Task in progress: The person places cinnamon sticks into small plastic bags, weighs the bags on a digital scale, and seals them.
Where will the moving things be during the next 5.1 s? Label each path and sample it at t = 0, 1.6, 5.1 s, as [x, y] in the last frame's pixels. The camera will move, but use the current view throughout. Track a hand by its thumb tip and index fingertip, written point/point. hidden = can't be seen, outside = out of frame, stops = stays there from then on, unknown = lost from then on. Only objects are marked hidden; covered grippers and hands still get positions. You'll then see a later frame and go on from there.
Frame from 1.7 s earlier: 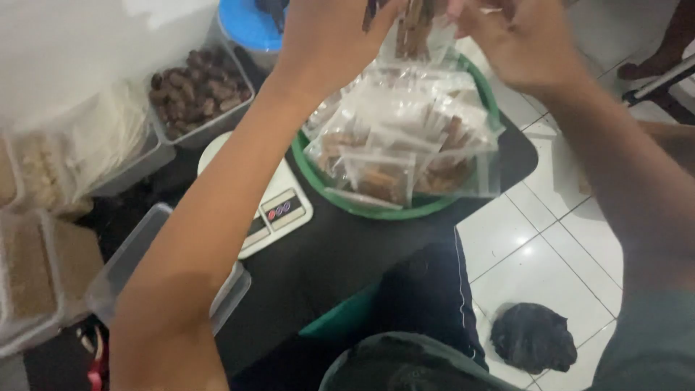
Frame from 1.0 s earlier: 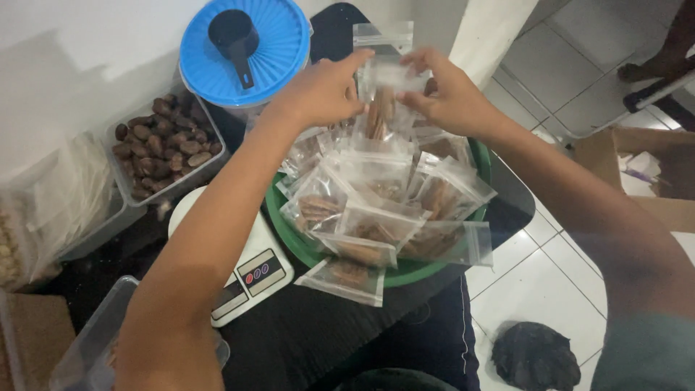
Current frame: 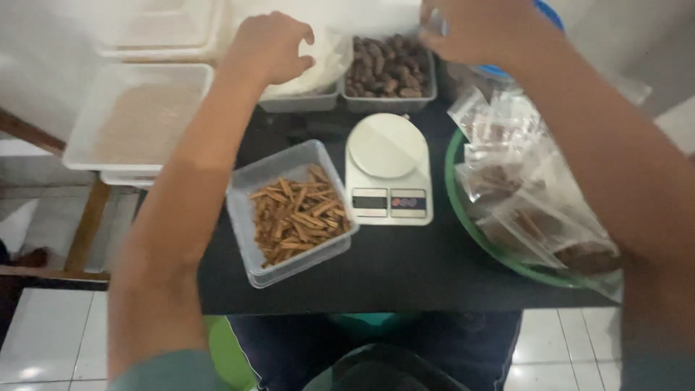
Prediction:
plastic pack of empty zip bags: [313, 63] [290, 59] hidden
right hand: [421, 35]/[430, 24] [330, 12]/[330, 21] [332, 198]/[321, 182]

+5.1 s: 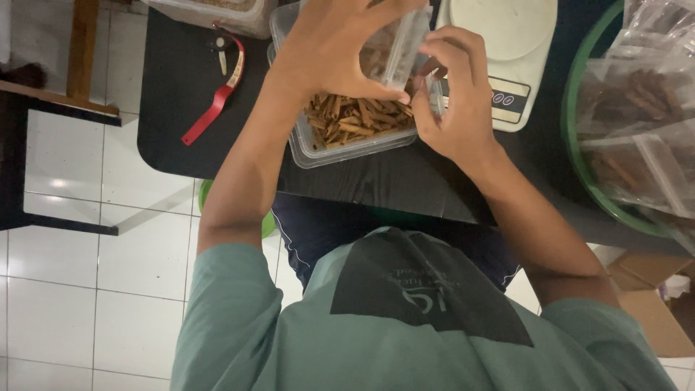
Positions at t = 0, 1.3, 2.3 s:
small clear zip bag: [389, 52] [389, 61] [393, 77]
left hand: [411, 100]/[426, 3] [408, 120]/[425, 29] [408, 135]/[431, 43]
right hand: [422, 76]/[421, 49] [417, 72]/[406, 79] [405, 98]/[403, 90]

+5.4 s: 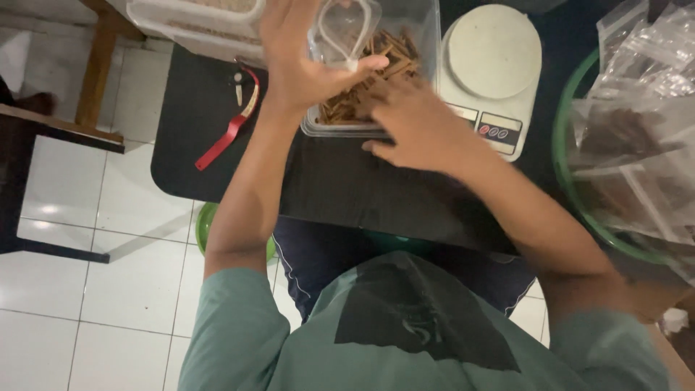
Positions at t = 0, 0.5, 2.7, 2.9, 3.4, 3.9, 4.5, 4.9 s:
small clear zip bag: hidden [372, 57] [360, 24] [360, 24] [368, 29] [375, 33] stops
handful of cinnamon sticks: hidden hidden [399, 61] [406, 53] [447, 12] [450, 12] [454, 11] [465, 18]
right hand: [366, 144]/[365, 116] [416, 71]/[389, 74] [380, 70]/[391, 49] [388, 57]/[389, 54] [419, 14]/[417, 20] unknown

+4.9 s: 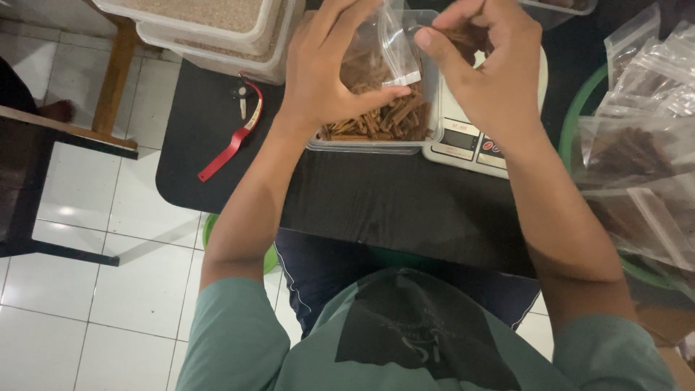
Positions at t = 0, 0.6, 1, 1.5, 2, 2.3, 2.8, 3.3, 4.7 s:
small clear zip bag: [378, 52] [382, 55] [385, 58] [386, 55] [379, 43] [371, 41] [368, 42] [364, 41] [381, 50]
handful of cinnamon sticks: [463, 39] [460, 38] [460, 39] [436, 42] hidden hidden hidden hidden hidden
handful of cinnamon sticks: hidden hidden hidden hidden hidden hidden [399, 93] [411, 71] [456, 21]
left hand: [414, 89]/[383, 5] [417, 93]/[386, 7] [418, 98]/[392, 11] [419, 99]/[390, 8] [409, 82]/outside [396, 76]/outside [397, 75]/outside [394, 71]/outside [417, 85]/[382, 3]
right hand: [420, 33]/[435, 33] [427, 28]/[425, 34] [418, 35]/[427, 25] [424, 24]/[415, 23] [437, 52]/[423, 39] [403, 130]/[367, 95] [397, 97]/[385, 71] [391, 73]/[395, 59] [435, 22]/[436, 26]

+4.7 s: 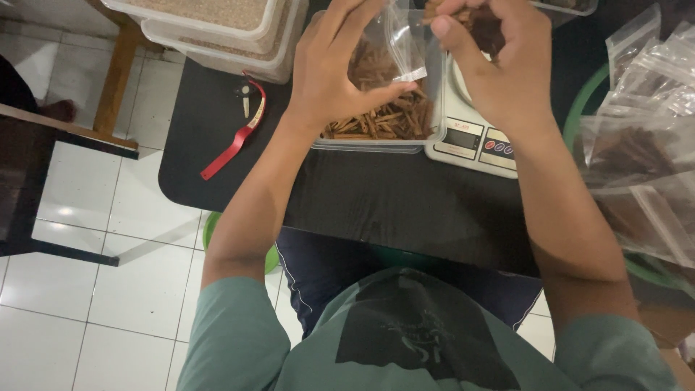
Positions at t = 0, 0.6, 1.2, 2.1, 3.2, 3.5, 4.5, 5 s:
small clear zip bag: [386, 49] [390, 55] [392, 59] [390, 54] [391, 52] [394, 56] [394, 57] [331, 47]
handful of cinnamon sticks: [462, 20] [453, 28] [452, 42] [429, 48] [414, 54] hidden hidden hidden
left hand: [421, 84]/[387, 2] [424, 94]/[396, 11] [424, 99]/[397, 10] [423, 95]/[395, 9] [423, 88]/[392, 6] [424, 91]/[398, 13] [424, 97]/[398, 11] [293, 3]/outside
right hand: [441, 21]/[441, 25] [448, 12]/[436, 25] [436, 24]/[426, 38] [432, 39]/[451, 39] [433, 57]/[419, 56] [436, 75]/[412, 56] [447, 73]/[424, 48] [404, 124]/[409, 102]

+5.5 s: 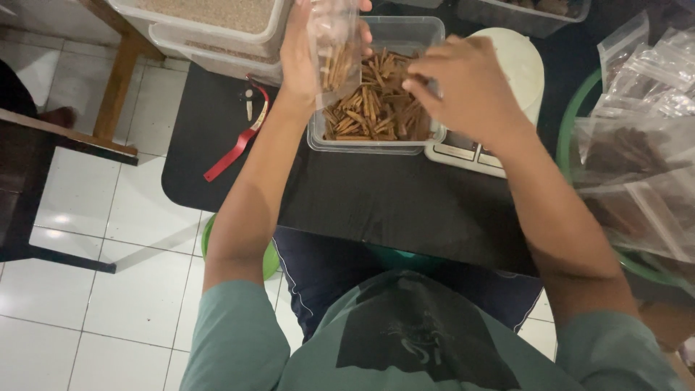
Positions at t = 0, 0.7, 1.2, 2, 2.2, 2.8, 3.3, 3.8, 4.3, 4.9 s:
small clear zip bag: [336, 52] [387, 53] [393, 58] [397, 62] [399, 62] [401, 64] [400, 59] [401, 60] [407, 63] [406, 87]
few cinnamon sticks: [417, 80] [449, 28] [457, 15] [413, 56] hidden hidden hidden hidden hidden hidden
left hand: [305, 6]/outside [410, 93]/[402, 20] [419, 99]/[406, 20] [429, 104]/[407, 20] [430, 99]/[406, 19] [432, 104]/[408, 23] [428, 93]/[403, 22] [430, 87]/[404, 16] [435, 103]/[411, 20] [415, 66]/[412, 54]
right hand: [407, 84]/[410, 78] [458, 27]/[468, 33] [479, 14]/[462, 10] [435, 48]/[422, 39] [450, 54]/[425, 61] [467, 68]/[429, 86] [447, 80]/[420, 71] [436, 84]/[413, 58] [422, 69]/[426, 68] [428, 70]/[428, 68]

